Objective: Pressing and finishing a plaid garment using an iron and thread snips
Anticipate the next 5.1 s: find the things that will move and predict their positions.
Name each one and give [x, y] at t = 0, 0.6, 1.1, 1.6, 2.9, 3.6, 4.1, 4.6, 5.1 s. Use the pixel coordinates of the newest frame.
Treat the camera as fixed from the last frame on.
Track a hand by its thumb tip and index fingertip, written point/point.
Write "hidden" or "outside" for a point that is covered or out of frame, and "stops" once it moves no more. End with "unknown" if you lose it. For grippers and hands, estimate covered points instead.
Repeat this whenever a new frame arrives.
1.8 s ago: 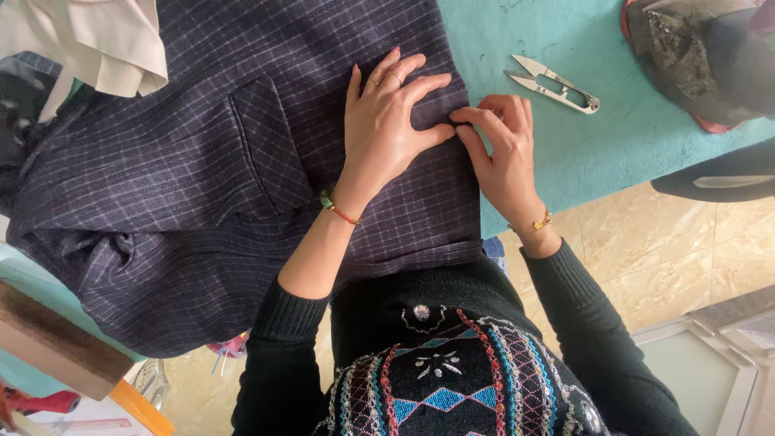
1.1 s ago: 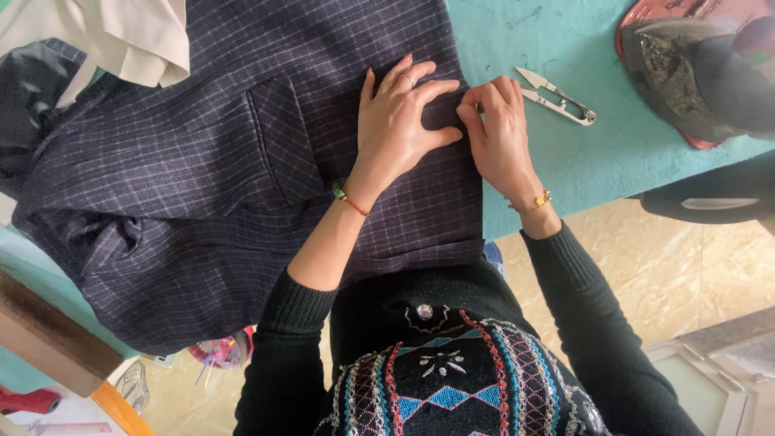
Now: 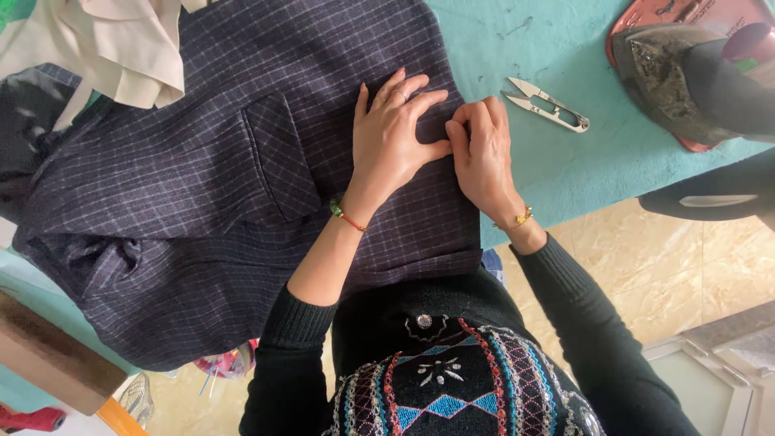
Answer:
left hand: [457, 139]/[446, 97] [457, 146]/[444, 95] [457, 144]/[444, 94] [457, 146]/[440, 96] [463, 155]/[443, 92] [458, 130]/[459, 100] [467, 117]/[463, 113] [454, 115]/[462, 106] [455, 124]/[454, 127]
right hand: [456, 122]/[459, 129] [513, 94]/[510, 107] [458, 128]/[462, 107] [460, 112]/[462, 122] [513, 93]/[511, 123] [469, 125]/[458, 123] [469, 122]/[461, 122] [467, 120]/[457, 118] [473, 121]/[464, 122]

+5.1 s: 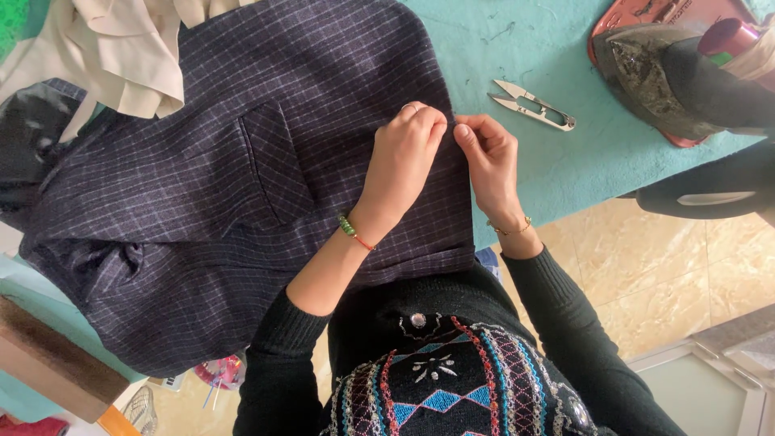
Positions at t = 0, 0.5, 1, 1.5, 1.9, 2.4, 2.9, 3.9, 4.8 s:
white thread snips: [536, 108] [536, 108] [536, 108] [530, 105] [529, 97] [470, 134] [475, 134] [520, 114] [520, 114]
left hand: [442, 125]/[441, 128] [443, 121]/[441, 124] [409, 102]/[411, 114] [438, 104]/[427, 119] [445, 111]/[433, 118] [444, 105]/[433, 113] [451, 106]/[435, 113] [443, 143]/[427, 96] [440, 116]/[438, 124]
right hand: [459, 122]/[451, 124] [460, 127]/[458, 126] [472, 122]/[464, 111] [513, 123]/[527, 96] [530, 109]/[532, 98] [465, 137]/[492, 158] [461, 134]/[492, 151] [456, 121]/[460, 135] [456, 127]/[454, 123]

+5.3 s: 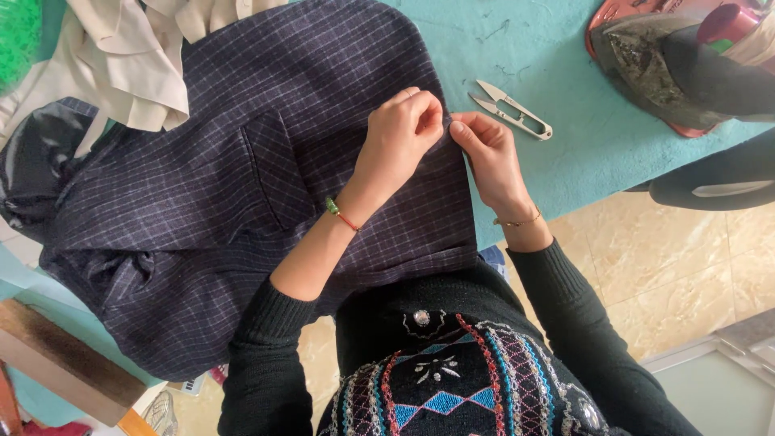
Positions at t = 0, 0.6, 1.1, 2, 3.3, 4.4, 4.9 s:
navy plaid jacket: [272, 176] [270, 174] [270, 173] [263, 179] [223, 196] [242, 193] [236, 196]
left hand: [438, 119]/[434, 124] [429, 95]/[431, 104] [409, 78]/[410, 78] [448, 273]/[444, 233] [276, 215]/[269, 192] [329, 200]/[278, 163] [327, 196]/[278, 162]
right hand: [451, 124]/[443, 122] [454, 124]/[449, 125] [473, 122]/[469, 92] [443, 137]/[437, 103] [339, 284]/[300, 230] [436, 113]/[452, 80] [334, 160]/[333, 161]

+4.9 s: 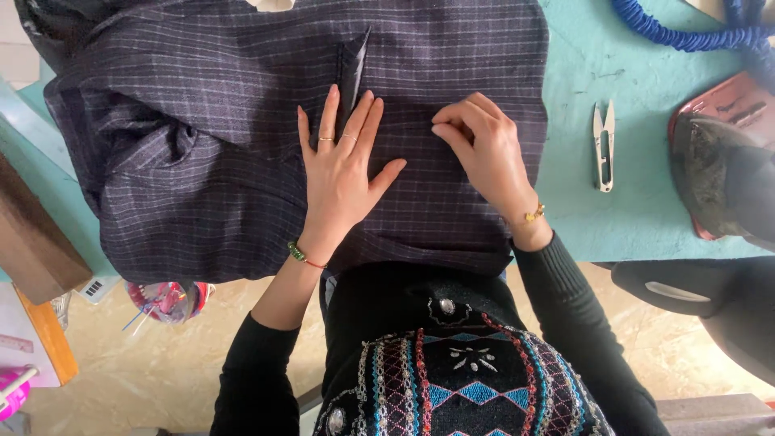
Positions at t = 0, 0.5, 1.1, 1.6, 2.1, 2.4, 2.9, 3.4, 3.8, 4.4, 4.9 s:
navy plaid jacket: [329, 115] [328, 119] [339, 123] [340, 124] [340, 124] [341, 123] [343, 121] [336, 122] [346, 122] [331, 138] [340, 140]
left hand: [407, 156]/[381, 101] [407, 156]/[379, 102] [435, 138]/[432, 134] [432, 144]/[427, 139] [429, 140]/[419, 137] [432, 124]/[428, 130] [426, 117]/[423, 127] [403, 108]/[397, 118] [437, 154]/[436, 105] [410, 197]/[411, 149] [451, 210]/[460, 162]
right hand: [437, 124]/[436, 125] [472, 116]/[476, 121] [534, 181]/[533, 189] [519, 168]/[530, 168] [523, 166]/[528, 166] [523, 166]/[527, 166] [524, 167]/[527, 167] [493, 175]/[515, 145] [522, 174]/[545, 142] [486, 252]/[493, 230] [514, 215]/[519, 185]

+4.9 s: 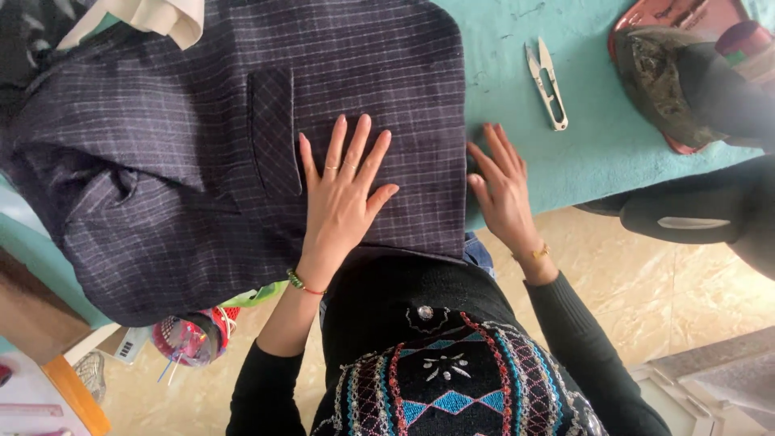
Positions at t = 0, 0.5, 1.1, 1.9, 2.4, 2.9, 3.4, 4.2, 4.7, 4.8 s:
left hand: [400, 184]/[391, 133] [464, 211]/[463, 163] [463, 216]/[460, 171] [432, 151]/[419, 140] [427, 152]/[417, 146] [419, 151]/[411, 143] [423, 154]/[420, 148] [415, 144]/[416, 154] [415, 149]/[414, 155] [413, 151]/[415, 157]
right hand: [469, 175]/[467, 144] [461, 175]/[455, 142] [462, 166]/[436, 138] [445, 143]/[447, 124] [436, 146]/[445, 132] [433, 146]/[444, 132] [437, 146]/[444, 131] [437, 149]/[467, 132] [440, 144]/[459, 130] [439, 143]/[455, 129]

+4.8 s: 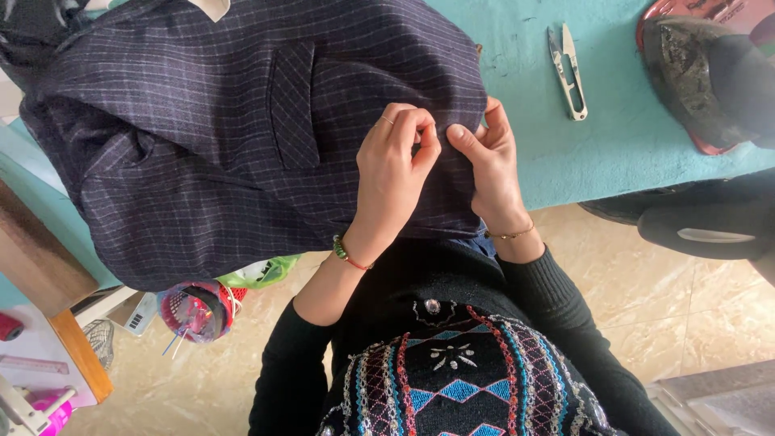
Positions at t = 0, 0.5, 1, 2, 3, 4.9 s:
navy plaid jacket: [281, 119] [281, 119] [282, 117] [281, 115] [262, 127] [244, 121]
steam iron: [714, 80] [714, 80] [714, 80] [714, 80] [714, 80] [596, 120]
left hand: [425, 126]/[426, 132] [428, 127]/[430, 132] [439, 120]/[436, 117] [423, 145]/[404, 98] [312, 123]/[294, 77] [264, 126]/[269, 140]
right hand: [452, 125]/[470, 111] [454, 123]/[464, 106] [460, 119]/[455, 99] [450, 129]/[441, 100] [333, 132]/[323, 87] [621, 99]/[639, 72]

